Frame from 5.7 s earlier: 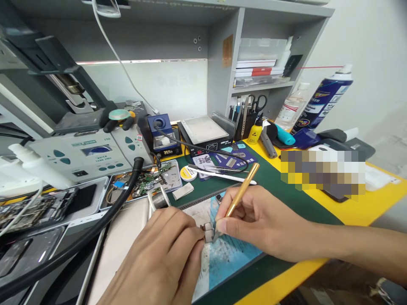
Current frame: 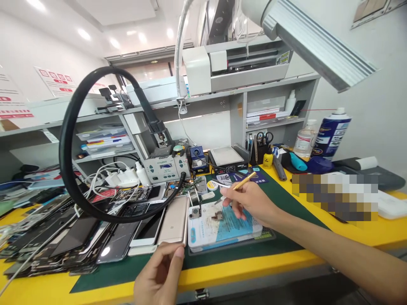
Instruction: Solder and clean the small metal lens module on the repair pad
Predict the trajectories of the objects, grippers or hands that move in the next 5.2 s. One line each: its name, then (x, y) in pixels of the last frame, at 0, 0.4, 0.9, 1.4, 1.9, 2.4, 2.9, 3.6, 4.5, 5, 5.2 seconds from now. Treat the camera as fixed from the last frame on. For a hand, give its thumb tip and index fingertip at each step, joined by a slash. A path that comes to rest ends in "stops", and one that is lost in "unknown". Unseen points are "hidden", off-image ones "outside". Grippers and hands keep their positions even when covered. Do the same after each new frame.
gold-handled precision knife: (238, 186) (241, 188) (242, 186) (243, 180) (236, 187) (242, 191) (243, 195) stops
left hand: (186, 248)/(186, 252) (217, 210)/(216, 215) (218, 208)/(215, 220) (209, 210)/(211, 220) (214, 221)/(216, 215) (214, 218)/(216, 217) (213, 216)/(217, 216) (214, 214)/(218, 218) stops
right hand: (219, 190)/(226, 202) (221, 195)/(230, 207) (225, 186)/(233, 204) (226, 184)/(233, 191) (222, 201)/(226, 201) (226, 207)/(228, 205) (225, 209)/(228, 210) (226, 210)/(228, 209) stops

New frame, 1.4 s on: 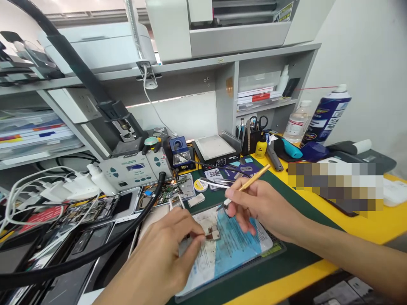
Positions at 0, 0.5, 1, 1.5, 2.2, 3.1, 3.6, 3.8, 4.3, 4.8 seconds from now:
gold-handled precision knife: (247, 185) (235, 193) (243, 197) (243, 201) stops
left hand: (201, 234)/(205, 246) (207, 243)/(211, 233) (208, 238)/(211, 235) (206, 235)/(211, 234) (207, 232)/(212, 237) (207, 232)/(212, 238) (209, 233)/(211, 241) stops
right hand: (223, 194)/(233, 201) (218, 218)/(223, 216) (223, 223)/(226, 218) (222, 224)/(226, 223) (223, 225)/(225, 223) stops

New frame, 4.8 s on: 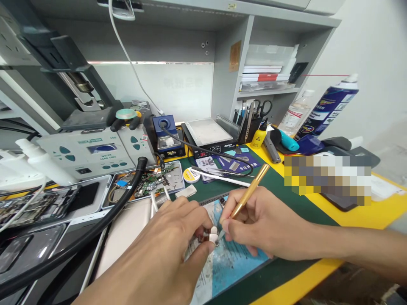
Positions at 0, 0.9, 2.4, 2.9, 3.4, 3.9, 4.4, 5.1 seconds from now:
gold-handled precision knife: (245, 198) (246, 199) (246, 189) (251, 192) (245, 197) (243, 198) (241, 198) (239, 200)
left hand: (203, 239)/(204, 246) (203, 239)/(205, 247) (204, 237)/(216, 241) (206, 238)/(217, 241) (206, 239)/(214, 244) (205, 242)/(212, 248) (205, 239)/(216, 245) (206, 242)/(212, 254)
right hand: (223, 231)/(226, 227) (223, 230)/(226, 226) (223, 218)/(224, 220) (223, 214)/(230, 220) (219, 227)/(224, 234) (217, 229)/(223, 235) (218, 226)/(220, 237) (214, 240)/(221, 236)

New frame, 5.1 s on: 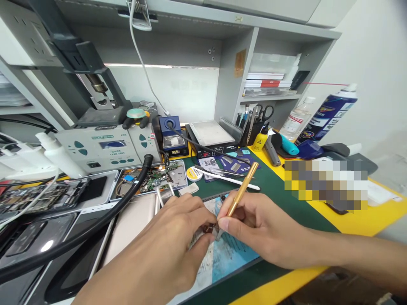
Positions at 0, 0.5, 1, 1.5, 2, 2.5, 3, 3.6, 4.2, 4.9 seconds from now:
left hand: (208, 234)/(213, 245) (209, 230)/(211, 243) (207, 232)/(216, 244) (209, 234)/(221, 239) (208, 233)/(214, 247) (208, 233)/(216, 245) (207, 234)/(220, 241) (208, 234)/(221, 243) (208, 231)/(220, 241) (208, 234)/(213, 240)
right hand: (216, 231)/(221, 229) (215, 232)/(221, 229) (218, 217)/(225, 224) (215, 231)/(224, 228) (219, 224)/(224, 230) (218, 227)/(226, 230) (218, 228)/(227, 229) (218, 233)/(224, 230) (219, 231)/(225, 230) (222, 220)/(231, 226)

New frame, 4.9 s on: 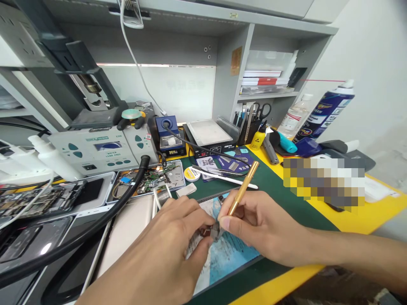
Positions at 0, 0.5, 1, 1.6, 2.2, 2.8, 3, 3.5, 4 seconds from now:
left hand: (205, 235)/(210, 241) (205, 234)/(219, 237) (204, 234)/(218, 237) (204, 235)/(214, 238) (203, 236)/(210, 237) (203, 234)/(208, 236) (203, 234)/(209, 236) (203, 234)/(209, 234) (203, 234)/(209, 233)

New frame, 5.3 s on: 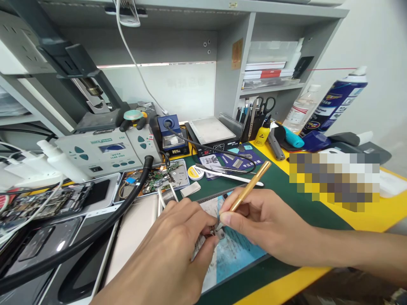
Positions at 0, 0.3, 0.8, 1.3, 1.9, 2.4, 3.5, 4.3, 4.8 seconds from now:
gold-handled precision knife: (245, 192) (244, 195) (247, 193) (248, 189) (245, 191) (246, 191) (244, 189) (250, 187) (296, 151)
left hand: (209, 235)/(214, 239) (209, 232)/(216, 240) (207, 235)/(216, 239) (210, 234)/(218, 238) (210, 237)/(217, 241) (210, 236)/(217, 240) (211, 234)/(220, 237) (213, 238)/(223, 236) (195, 215)/(203, 211)
right hand: (222, 216)/(225, 226) (218, 222)/(222, 229) (221, 220)/(229, 225) (221, 219)/(234, 220) (219, 223)/(230, 224) (222, 223)/(231, 225) (222, 214)/(231, 218) (225, 202)/(240, 218) (263, 155)/(260, 162)

